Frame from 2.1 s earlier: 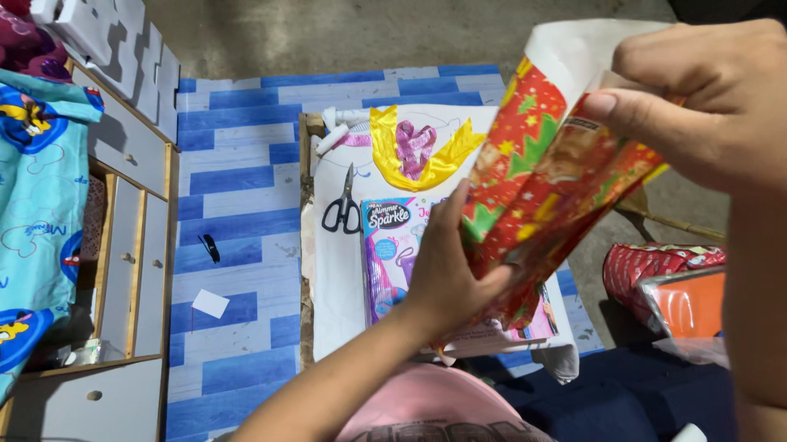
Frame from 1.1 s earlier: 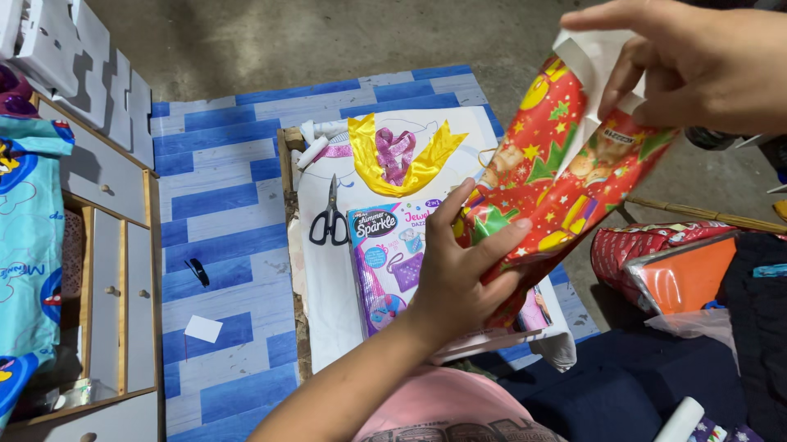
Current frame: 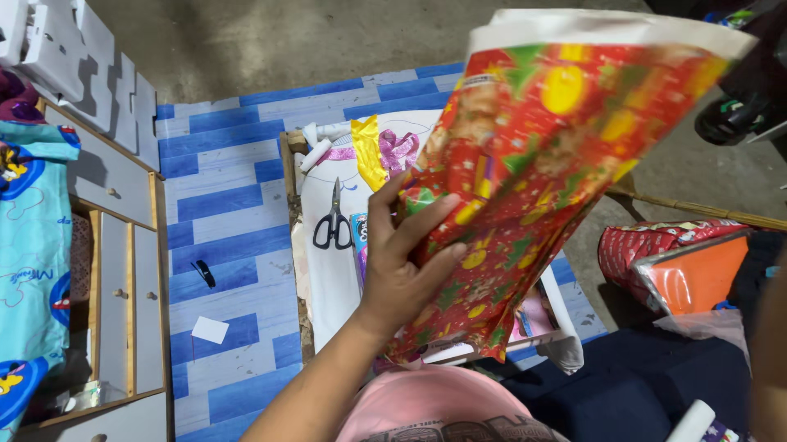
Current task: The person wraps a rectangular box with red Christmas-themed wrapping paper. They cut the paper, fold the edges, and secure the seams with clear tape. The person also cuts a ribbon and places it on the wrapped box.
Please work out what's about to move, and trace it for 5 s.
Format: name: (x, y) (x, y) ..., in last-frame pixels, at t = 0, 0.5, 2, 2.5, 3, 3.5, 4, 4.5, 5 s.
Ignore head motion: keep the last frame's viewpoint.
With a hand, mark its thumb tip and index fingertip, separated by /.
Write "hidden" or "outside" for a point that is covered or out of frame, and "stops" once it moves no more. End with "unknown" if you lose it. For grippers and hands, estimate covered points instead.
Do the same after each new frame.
red Christmas wrapping paper: (535, 184) (498, 208) (474, 277) (473, 277) (487, 280) (489, 284) stops
left hand: (462, 252)/(450, 204) (453, 243)/(438, 196) (355, 248)/(351, 248) (355, 228)/(346, 241) (361, 274)/(364, 262) (316, 243)/(340, 245) (356, 239)/(351, 243) (415, 253)/(417, 241) (434, 257)/(422, 240)
right hand: (706, 58)/(699, 41) (590, 202)/(565, 147) (434, 223)/(416, 217) (436, 232)/(425, 223) (445, 240)/(419, 226) (424, 263)/(417, 219) (428, 265)/(415, 238) (437, 247)/(426, 229) (437, 236)/(427, 219)

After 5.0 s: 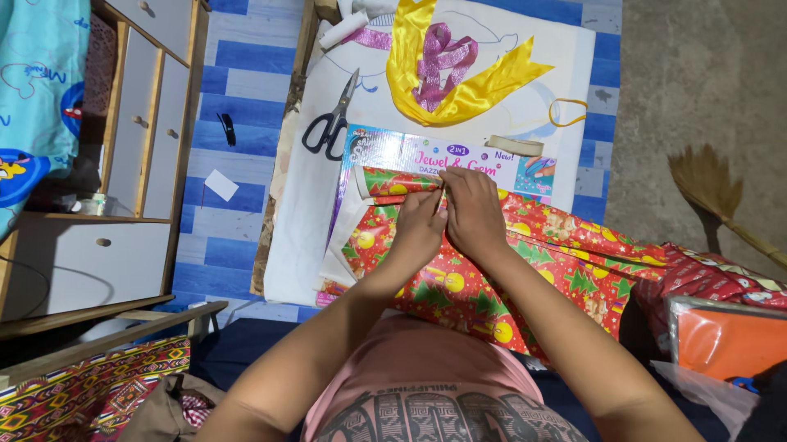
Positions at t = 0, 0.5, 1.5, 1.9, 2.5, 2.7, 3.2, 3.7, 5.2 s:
red Christmas wrapping paper: (486, 268) (488, 267) (488, 266) (497, 268) (524, 281) (536, 248) (624, 193) (666, 165) (621, 191)
left hand: (442, 213)/(439, 190) (446, 238)/(431, 195) (450, 231)/(431, 194) (452, 230)/(434, 195) (467, 269)/(464, 224) (405, 293)/(418, 290) (526, 280)/(486, 183) (552, 240)/(583, 139) (532, 284)/(548, 199)
right hand: (449, 194)/(445, 172) (452, 193)/(447, 170) (452, 189)/(444, 170) (459, 202)/(453, 183) (516, 216)/(504, 181) (612, 216)/(603, 165) (751, 191)/(781, 114) outside outside

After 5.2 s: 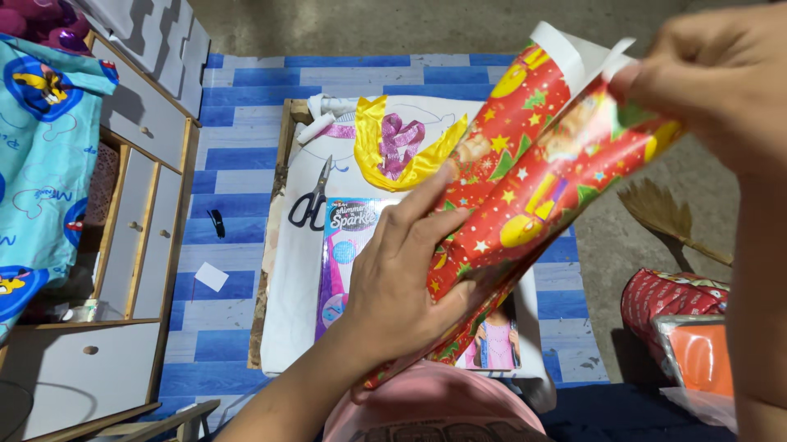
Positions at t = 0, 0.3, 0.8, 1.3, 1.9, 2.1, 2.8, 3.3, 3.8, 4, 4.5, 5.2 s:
red Christmas wrapping paper: (523, 196) (539, 205) (547, 230) (522, 212) (382, 264) (416, 293) (465, 268) stops
roll of clear tape: (466, 186) (466, 186) (466, 186) (466, 186) (466, 186) (494, 165) (465, 199) (450, 247) (434, 256) (432, 272) (417, 261) (390, 281)
left hand: (475, 283)/(462, 208) (474, 295)/(497, 232) (478, 321)/(503, 276) (443, 276)/(445, 209) (326, 305)/(299, 289) (368, 333)/(360, 316) (406, 262)/(386, 211) (443, 269)/(431, 249) (445, 279)/(421, 268) (448, 291)/(431, 271) (432, 271)/(419, 242) (410, 284)/(405, 259)
right hand: (626, 77)/(649, 106) (610, 139)/(635, 144) (603, 198)/(624, 182) (612, 157)/(619, 154) (511, 172)/(511, 153) (486, 184)/(489, 158) (491, 226)/(492, 182) (487, 259)/(481, 222) (450, 250)/(453, 245) (448, 236)/(452, 237) (431, 240)/(454, 220) (440, 252)/(446, 252)

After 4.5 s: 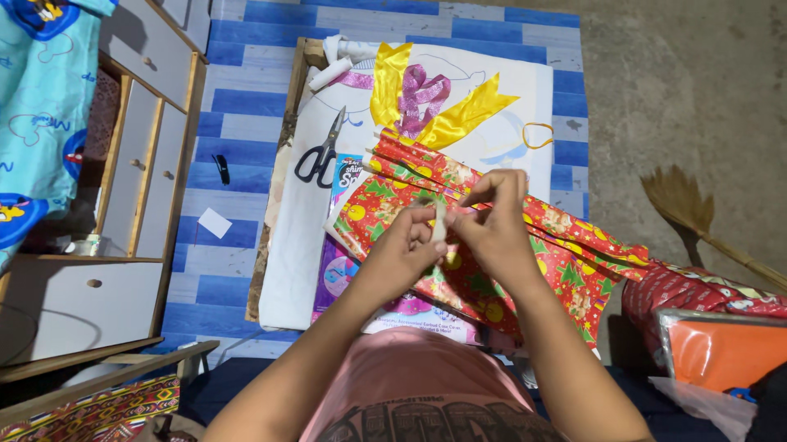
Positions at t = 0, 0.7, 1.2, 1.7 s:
roll of clear tape: (438, 227) (396, 247) (385, 229) (464, 273)
black-handled scissors: (325, 151) (325, 151) (321, 146) (307, 174)
left hand: (446, 243)/(435, 211) (421, 253)/(418, 227) (325, 171)/(322, 155) (314, 178)/(293, 165)
right hand: (449, 210)/(476, 191) (456, 223)/(463, 224) (491, 241)/(504, 216) (521, 245)/(523, 219)

